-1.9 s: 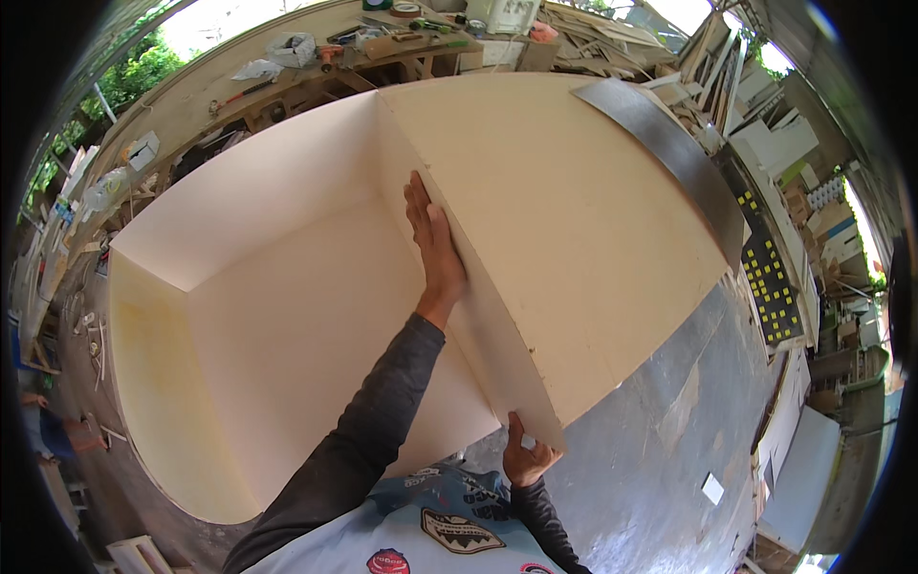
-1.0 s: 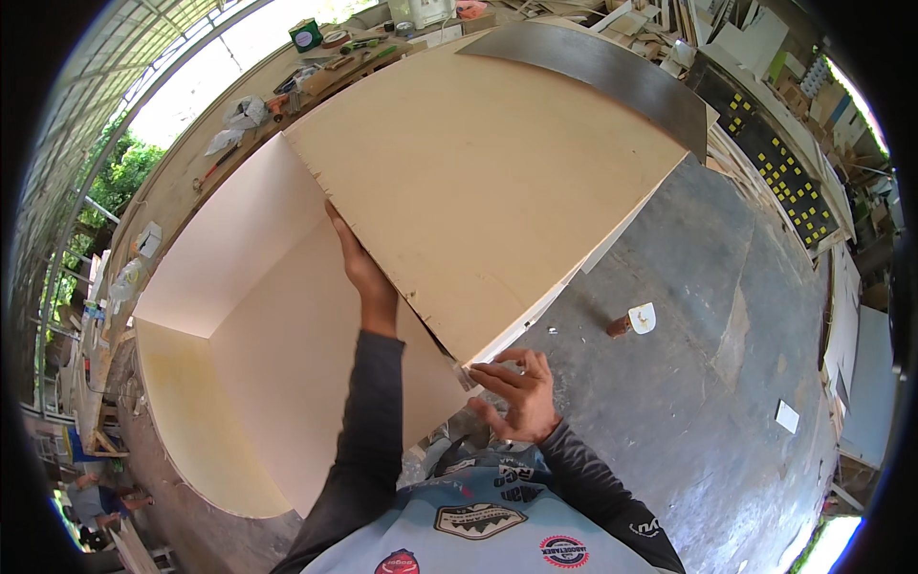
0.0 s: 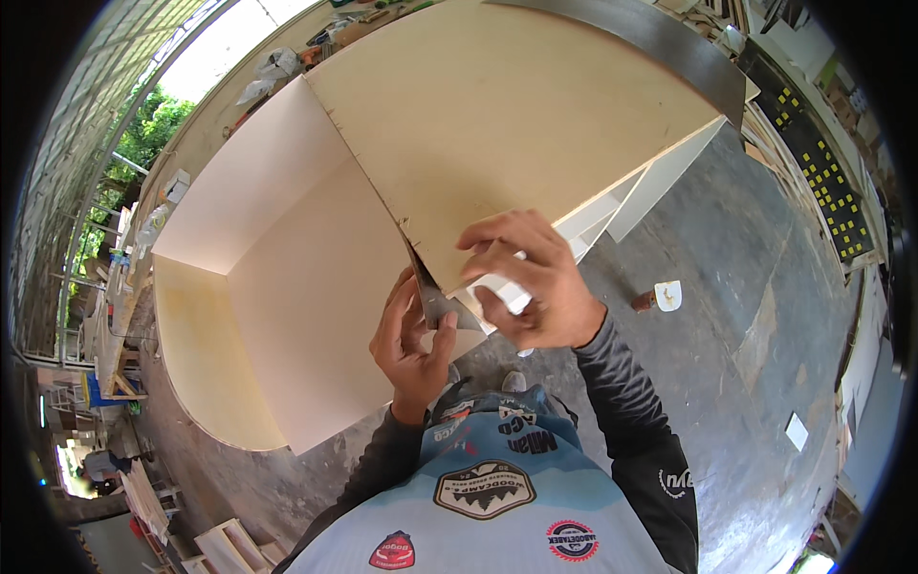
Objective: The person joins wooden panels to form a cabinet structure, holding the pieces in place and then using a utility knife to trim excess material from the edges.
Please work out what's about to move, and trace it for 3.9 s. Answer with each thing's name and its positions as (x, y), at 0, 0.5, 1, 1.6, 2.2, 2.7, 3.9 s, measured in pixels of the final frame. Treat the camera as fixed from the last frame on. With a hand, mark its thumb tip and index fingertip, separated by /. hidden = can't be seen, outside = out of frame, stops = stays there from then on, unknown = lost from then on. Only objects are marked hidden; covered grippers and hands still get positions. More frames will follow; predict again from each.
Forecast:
pale pink laminate panel: (427, 287) (436, 259) (438, 263) (441, 321) (427, 315) (436, 210) (436, 210)
left hand: (447, 315)/(412, 274) (452, 316)/(421, 272) (381, 242)/(386, 203) (334, 247)/(373, 191) (314, 258)/(357, 190) (296, 290)/(303, 211) (280, 112)/(313, 90)
right hand: (499, 290)/(480, 271) (457, 305)/(456, 295) (590, 120)/(592, 122) (566, 131)/(572, 125) (556, 135)/(570, 123) (552, 137)/(572, 124) (570, 169)/(584, 137)

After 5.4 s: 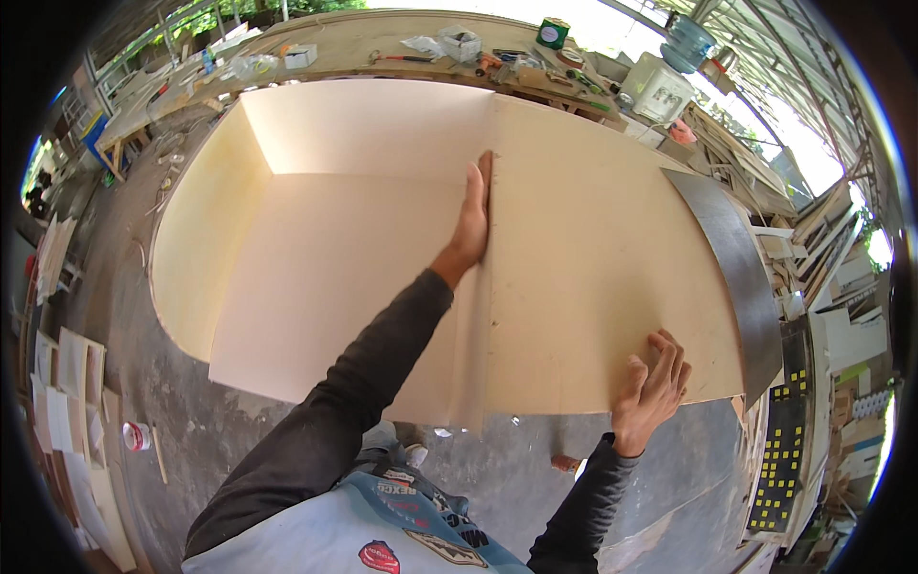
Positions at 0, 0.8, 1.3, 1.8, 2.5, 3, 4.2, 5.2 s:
left hand: (466, 168)/(494, 156) (471, 218)/(481, 203) (462, 242)/(469, 239) (477, 167)/(491, 169) (486, 125)/(497, 113) (469, 220)/(479, 213) (401, 324)/(413, 299) (411, 275)/(440, 235)
right hand: (635, 355)/(654, 340) (639, 358)/(655, 341) (639, 368)/(654, 349) (641, 374)/(656, 355) (649, 379)/(658, 361) (650, 373)/(662, 355) (615, 326)/(629, 317) (611, 337)/(632, 324)

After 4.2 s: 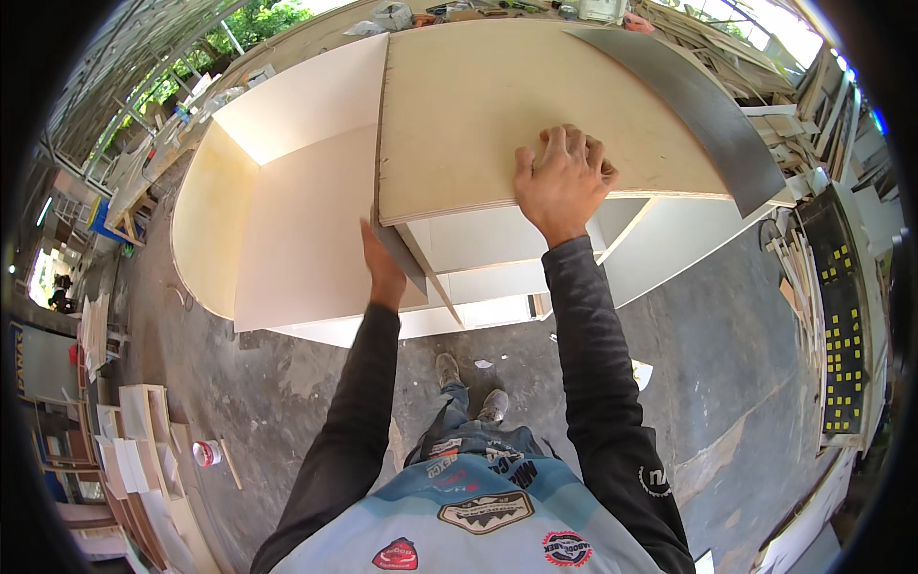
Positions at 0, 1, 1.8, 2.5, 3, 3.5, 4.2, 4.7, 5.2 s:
pale laminate sheet with dark backing: (696, 100) (696, 100) (696, 100) (692, 104) outside (247, 340) (257, 489) (228, 496) (223, 489)
left hand: (373, 225)/(385, 208) (353, 169)/(380, 143) (410, 267)/(421, 256) (469, 350)/(475, 343) (372, 384)/(370, 361) (237, 521)/(223, 500) outside outside outside
right hand: (534, 151)/(551, 142) (534, 161)/(556, 146) (575, 180)/(575, 172) (747, 206)/(753, 171) unknown

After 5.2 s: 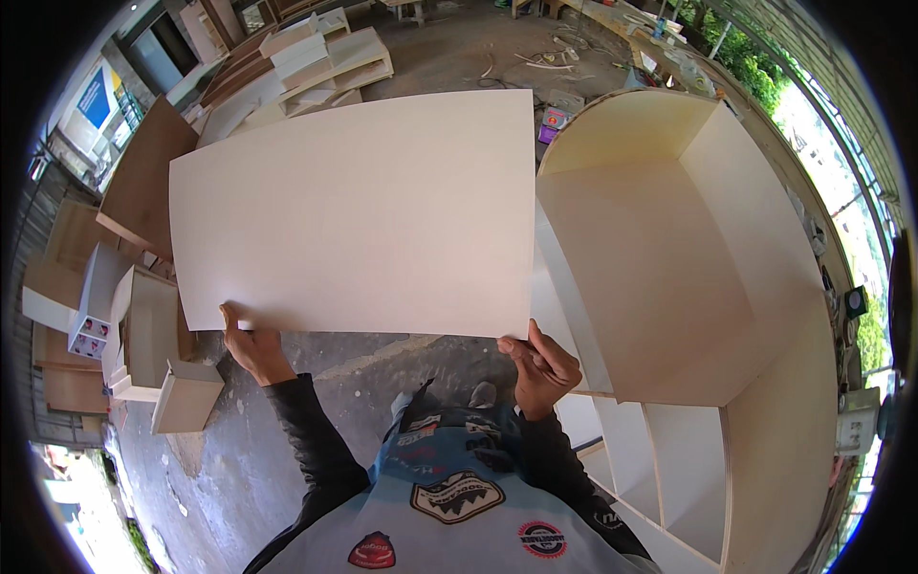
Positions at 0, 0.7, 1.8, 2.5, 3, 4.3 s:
pale laminate sheet with dark backing: (359, 215) (328, 188) (351, 135) (555, 93) (615, 118) (658, 143)
left hand: (221, 306)/(235, 298) (225, 293)/(222, 287) (266, 218)/(254, 220) (324, 172)/(330, 170) (422, 181)/(417, 169) (550, 187)/(553, 182)
right hand: (512, 341)/(529, 319) (556, 303)/(543, 317) (535, 194)/(534, 218) (666, 193)/(671, 191) (683, 188)/(689, 186) (712, 128)/(710, 140)

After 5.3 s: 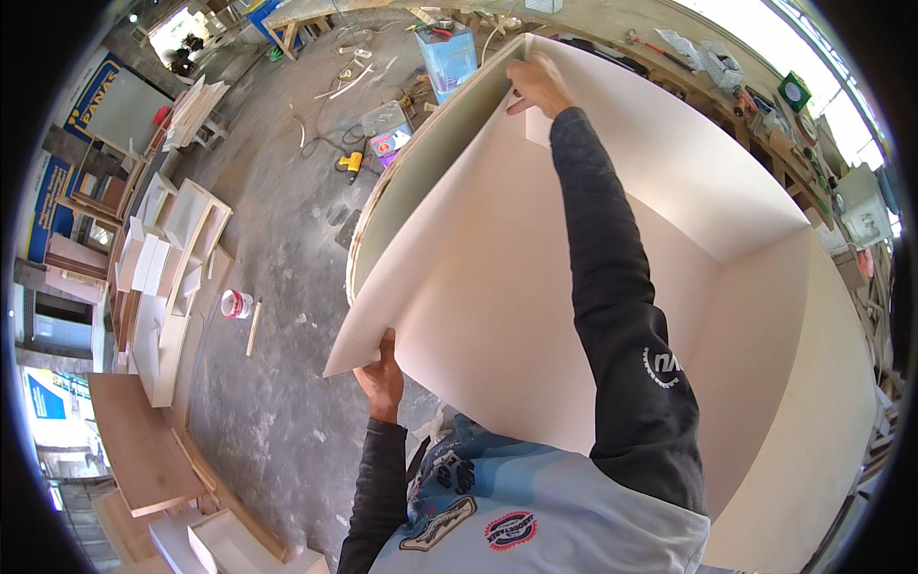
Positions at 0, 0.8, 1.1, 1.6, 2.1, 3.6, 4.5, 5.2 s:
pale laminate sheet with dark backing: (430, 230) (431, 224) (453, 230) (423, 224) (413, 196) (440, 200) (421, 220) (437, 226)
right hand: (500, 86)/(505, 82) (507, 86)/(510, 92) (524, 94)/(532, 100) (504, 78)/(505, 84) (491, 55)/(494, 78) (527, 132)/(527, 134) (520, 95)/(525, 79) (456, 246)/(465, 231)

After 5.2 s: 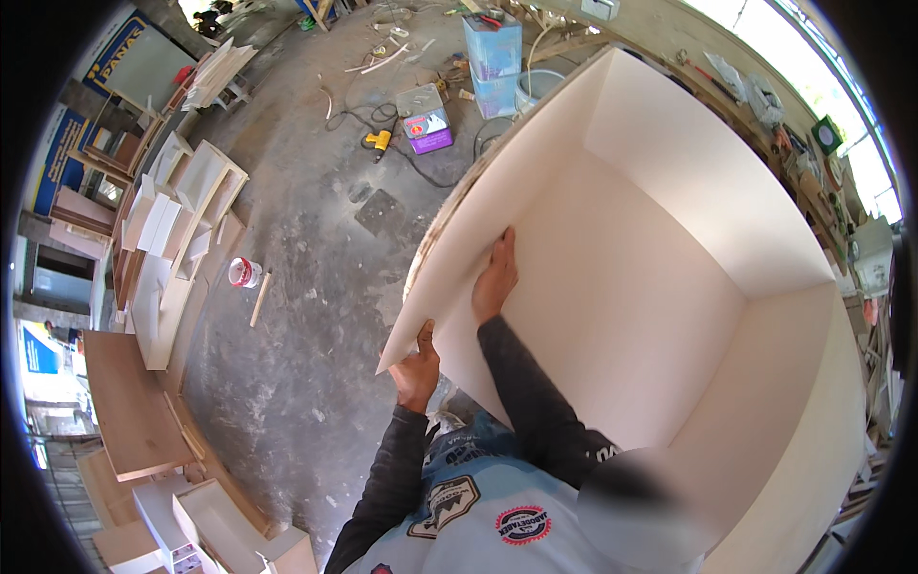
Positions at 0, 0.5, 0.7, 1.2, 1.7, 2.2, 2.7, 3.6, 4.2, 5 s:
pale laminate sheet with dark backing: (485, 222) (519, 209) (509, 204) (507, 203) (496, 204) (491, 208) (512, 200) (478, 197) (478, 204) (512, 255)
left hand: (429, 320)/(423, 318) (447, 326)/(442, 318) (451, 324)/(446, 318) (450, 310)/(443, 306) (449, 305)/(439, 300) (446, 304)/(435, 300) (437, 316)/(425, 309) (413, 330)/(402, 321) (410, 331)/(393, 322) (433, 339)/(435, 318)
right hand: (500, 245)/(508, 230) (474, 291)/(482, 269) (482, 286)/(470, 269) (467, 294)/(441, 295) (463, 312)/(440, 303) (474, 298)/(456, 288) (472, 282)/(484, 258) (571, 135)/(569, 143) (562, 139)/(561, 145) (602, 126)/(604, 113)

